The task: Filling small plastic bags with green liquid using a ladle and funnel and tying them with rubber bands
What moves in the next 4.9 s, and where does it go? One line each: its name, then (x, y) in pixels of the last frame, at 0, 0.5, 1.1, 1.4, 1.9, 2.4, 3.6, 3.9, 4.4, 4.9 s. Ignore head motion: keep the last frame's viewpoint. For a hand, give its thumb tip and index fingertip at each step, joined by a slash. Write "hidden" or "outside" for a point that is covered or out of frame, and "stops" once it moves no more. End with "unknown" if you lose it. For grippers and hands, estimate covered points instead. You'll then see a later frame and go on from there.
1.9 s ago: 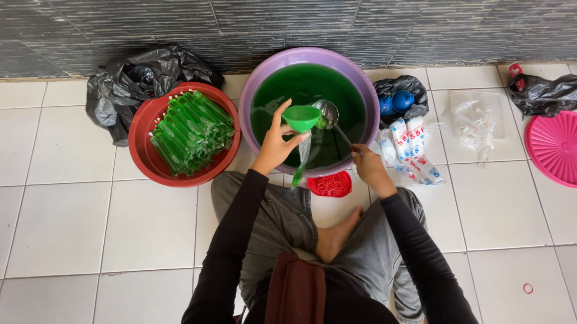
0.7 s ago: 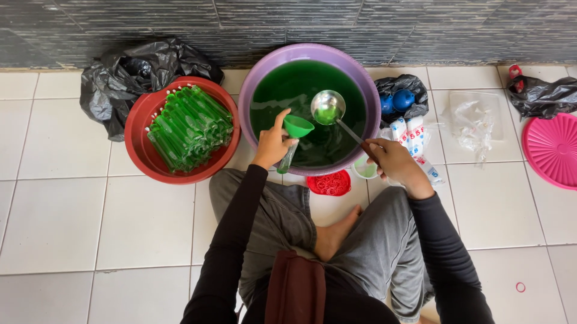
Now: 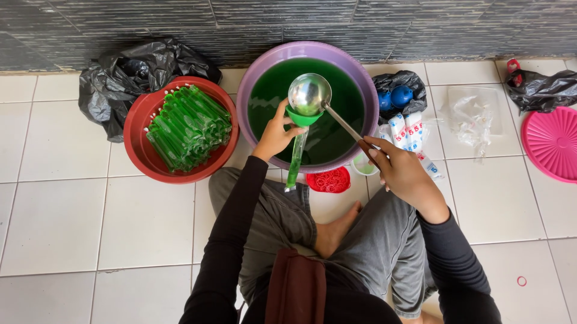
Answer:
green plastic funnel: (304, 117) (303, 113) (294, 108) (292, 107) (295, 108) (296, 114) (304, 112) (325, 124) (352, 147) (369, 157)
metal ladle with brown handle: (343, 123) (351, 119) (344, 118) (370, 110) (337, 139) (348, 120) (339, 138) (385, 156) (373, 173) (348, 180)
narrow clear plastic bag: (296, 161) (296, 161) (292, 153) (288, 154) (289, 156) (290, 160) (295, 156) (319, 160) hidden hidden
left hand: (305, 131)/(291, 97) (304, 132)/(293, 95) (295, 124)/(280, 88) (293, 126)/(282, 89) (297, 126)/(287, 91) (299, 133)/(286, 99) (308, 131)/(294, 94) (328, 142)/(317, 103) (342, 155)/(343, 127) (351, 158)/(360, 149)
right hand: (378, 153)/(369, 143) (383, 147)/(372, 137) (372, 159)/(373, 145) (378, 156)/(386, 136) (350, 163)/(351, 155) (369, 146)/(368, 138) (354, 178)/(353, 158) (371, 195)/(385, 182) (366, 199)/(377, 190) (392, 158)/(385, 149)

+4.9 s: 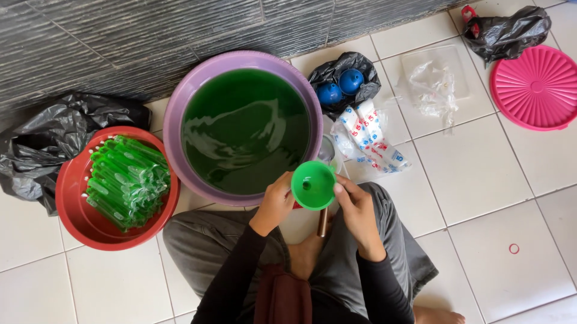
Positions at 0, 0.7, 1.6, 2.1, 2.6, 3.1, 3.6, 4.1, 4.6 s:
green plastic funnel: (314, 184) (334, 168) (332, 176) stops
narrow clear plastic bag: hidden (302, 185) (245, 222) (221, 245) (243, 235) (254, 225) (259, 239) (258, 255) (215, 257)
red rubber band: hidden hidden hidden hidden hidden hidden (288, 206) (266, 236) (265, 209)
left hand: (298, 185)/(305, 175) (306, 184)/(304, 183) (258, 210)/(253, 199) (231, 228)/(225, 226) (252, 240)/(246, 240) (259, 225)/(258, 227) (266, 239)/(259, 242) (262, 261)/(255, 258) (220, 240)/(214, 239)
right hand: (335, 185)/(327, 174) (348, 171)/(350, 171) (245, 208)/(251, 208) (213, 221)/(210, 216) (329, 176)/(335, 182) (306, 186)/(306, 185) (290, 207)/(294, 206) (269, 232)/(267, 230) (342, 166)/(347, 181)

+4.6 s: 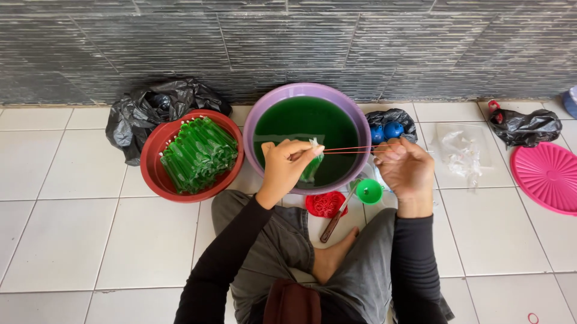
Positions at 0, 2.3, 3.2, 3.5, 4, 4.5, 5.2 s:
narrow clear plastic bag: (312, 165) (371, 184) (300, 157) (298, 175) (305, 204) (296, 190) (309, 178)
red rubber band: (347, 150) hidden hidden hidden (299, 184) (297, 183) hidden
left hand: (321, 152)/(316, 151) (346, 179)/(336, 179) (315, 179)/(319, 183) (299, 169)/(299, 177) (281, 174)/(290, 175) (286, 172)/(290, 176) (312, 175)/(305, 179)
right hand: (404, 140)/(406, 153) (305, 199)/(294, 197) (293, 197)/(301, 187) (287, 192)/(293, 193) (320, 184)/(314, 199) (312, 188)/(304, 176) (309, 186)/(312, 185)

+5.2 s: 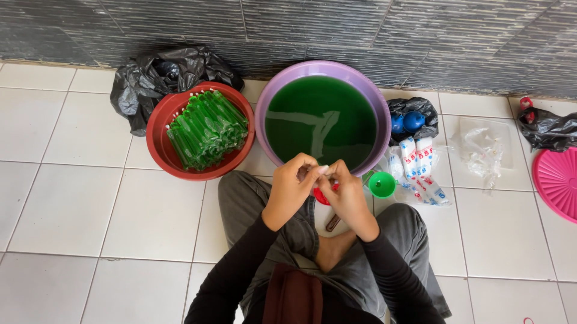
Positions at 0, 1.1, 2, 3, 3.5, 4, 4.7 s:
narrow clear plastic bag: (323, 171) (325, 167) (322, 184) (300, 175) (254, 160) (201, 132) (205, 134)
red rubber band: hidden (335, 169) (330, 173) (303, 153) (238, 135) hidden hidden
left hand: (327, 169)/(320, 173) (322, 173)/(329, 178) (320, 174)/(308, 159) (309, 188)/(306, 176) (260, 162)/(247, 158) (196, 130)/(192, 123) (210, 150)/(198, 137)
right hand: (321, 178)/(325, 178) (339, 168)/(351, 154) (323, 176)/(340, 144) (319, 152)/(320, 144) (267, 179)/(268, 169) (207, 139)/(200, 126) (221, 153)/(216, 136)

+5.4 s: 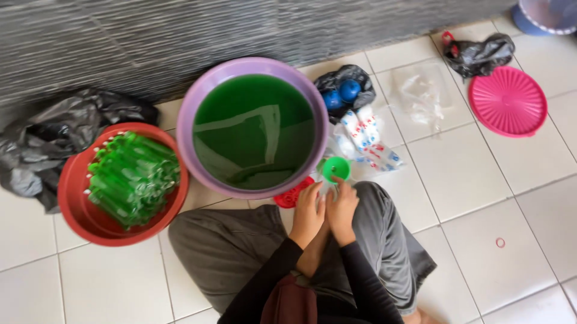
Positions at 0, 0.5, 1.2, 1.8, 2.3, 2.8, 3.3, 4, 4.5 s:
green plastic funnel: (336, 169) (336, 169) (336, 169) (336, 167) (288, 189) (281, 196) (277, 196) (286, 197) (273, 192)
metal ladle with brown handle: (311, 201) (311, 201) (311, 201) (311, 201) (311, 201) (311, 201) (311, 201) (314, 192) (339, 185)
narrow clear plastic bag: hidden hidden (371, 184) (292, 225) (275, 217) (269, 219) (267, 227) (275, 223) (274, 220)
left hand: (323, 196)/(322, 183) (361, 188)/(364, 170) (371, 182)/(369, 179) (286, 220)/(283, 217) (278, 207)/(272, 206) (270, 209)/(266, 209) (269, 209)/(268, 204) (285, 212)/(266, 189) (273, 207)/(254, 185)
right hand: (331, 192)/(333, 179) (368, 168)/(369, 169) (373, 180)/(372, 182) (343, 183)/(344, 176) (301, 203)/(301, 201) (296, 208)/(296, 206) (290, 210)/(290, 208) (306, 205)/(320, 201) (329, 211)/(335, 212)

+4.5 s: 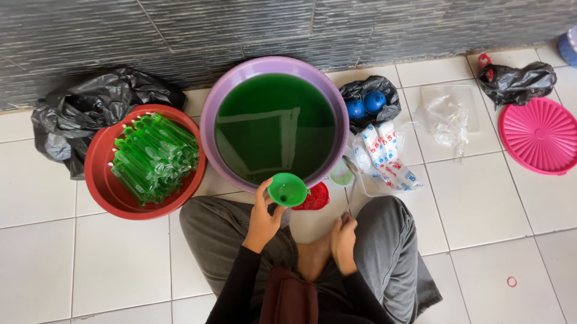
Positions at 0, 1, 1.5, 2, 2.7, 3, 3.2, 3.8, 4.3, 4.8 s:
green plastic funnel: (288, 190) (269, 182) (264, 182) (273, 162) (263, 157) (260, 153) (259, 152) (257, 149) (258, 159) (269, 155)
metal ladle with brown handle: (352, 193) (298, 111) (313, 145) (314, 149) (305, 166) (324, 158) (328, 130) (309, 142) (318, 147) (310, 151)
narrow clear plastic bag: (284, 217) (265, 209) (264, 213) (272, 200) (265, 195) (261, 197) (260, 196) (259, 192) (258, 189) (267, 193)
left hand: (285, 204)/(270, 180) (269, 198)/(254, 175) (265, 199)/(247, 174) (275, 176)/(251, 151) (263, 171)/(240, 149) (261, 171)/(239, 145) (263, 169)/(237, 141) (261, 166)/(237, 139) (261, 176)/(239, 153) (272, 168)/(250, 142)
right hand: (339, 217)/(345, 219) (305, 127)/(309, 122) (325, 154)/(325, 151) (335, 166)/(333, 159) (321, 226)/(323, 201) (325, 213)/(334, 193) (329, 178)/(336, 161) (320, 162)/(321, 153) (338, 166)/(337, 159) (343, 178)/(337, 167)

